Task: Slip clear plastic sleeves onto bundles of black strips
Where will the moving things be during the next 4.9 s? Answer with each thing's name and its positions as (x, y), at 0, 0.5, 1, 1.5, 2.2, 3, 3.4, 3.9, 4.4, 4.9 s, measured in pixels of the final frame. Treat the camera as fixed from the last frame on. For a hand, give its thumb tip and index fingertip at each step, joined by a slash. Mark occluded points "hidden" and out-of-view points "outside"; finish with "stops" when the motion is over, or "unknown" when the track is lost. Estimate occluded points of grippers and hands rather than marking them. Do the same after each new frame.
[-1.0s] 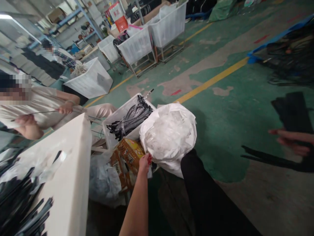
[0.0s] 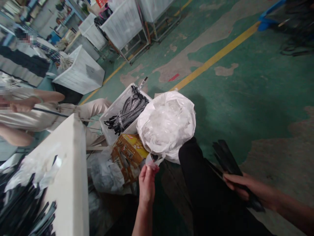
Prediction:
bundle of black strips: (237, 178) (191, 201) (186, 206) (169, 196) outside (171, 232) (169, 227) (178, 235) outside outside
clear plastic sleeve: (154, 161) (184, 226) outside outside outside outside (143, 235) (146, 232) (142, 231) (144, 233)
left hand: (150, 167)/(153, 163) outside outside outside outside/(144, 235) outside outside outside/(159, 231) (141, 229)/(145, 226) (145, 228)/(148, 227)
right hand: (223, 173)/(232, 188) (184, 231)/(194, 235) (173, 231)/(181, 230) (157, 212)/(171, 215) outside outside outside outside outside outside

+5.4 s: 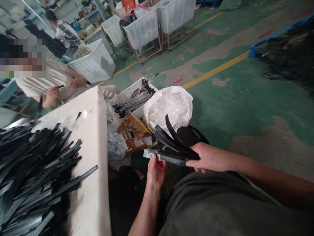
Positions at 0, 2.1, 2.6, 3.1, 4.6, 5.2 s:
bundle of black strips: (187, 151) hidden (174, 153) (182, 134) (209, 111) (224, 86)
clear plastic sleeve: (151, 154) hidden (163, 160) (158, 155) (172, 126) hidden
black strip: (173, 159) hidden (172, 163) (165, 156) (171, 127) hidden

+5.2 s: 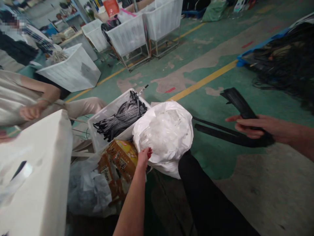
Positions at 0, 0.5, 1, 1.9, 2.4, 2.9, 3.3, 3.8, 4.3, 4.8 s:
bundle of black strips: (251, 121) (263, 179) (259, 205) outside outside outside outside outside outside outside
clear plastic sleeve: hidden hidden (149, 168) hidden outside outside outside outside outside outside
left hand: (149, 146)/(150, 148) (171, 145)/(169, 147) (152, 170)/(148, 172) outside unknown
right hand: (235, 123)/(227, 122) (244, 169)/(241, 173) unknown

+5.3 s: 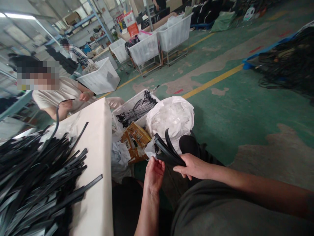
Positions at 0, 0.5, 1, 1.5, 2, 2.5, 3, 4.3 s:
bundle of black strips: (177, 159) (174, 159) (197, 160) (196, 168) (193, 168) (192, 166) (185, 165) (204, 133)
clear plastic sleeve: (151, 149) (156, 152) (149, 149) (143, 170) (153, 169) (152, 171) (161, 171) (175, 144)
black strip: hidden hidden (178, 165) (178, 181) (176, 178) (178, 177) (175, 174) (177, 144)
left hand: (153, 156)/(154, 157) (163, 158)/(164, 160) (158, 160)/(159, 163) (166, 181)/(165, 181) (160, 175)/(158, 177) (160, 175)/(159, 176) (165, 175)/(164, 176) (152, 147)/(153, 145)
right hand: (174, 169)/(175, 168) (175, 176)/(171, 165) (195, 169)/(200, 171) (197, 181)/(200, 183) (194, 177)/(196, 181) (193, 175)/(199, 180) (187, 175)/(192, 179) (192, 136)/(197, 146)

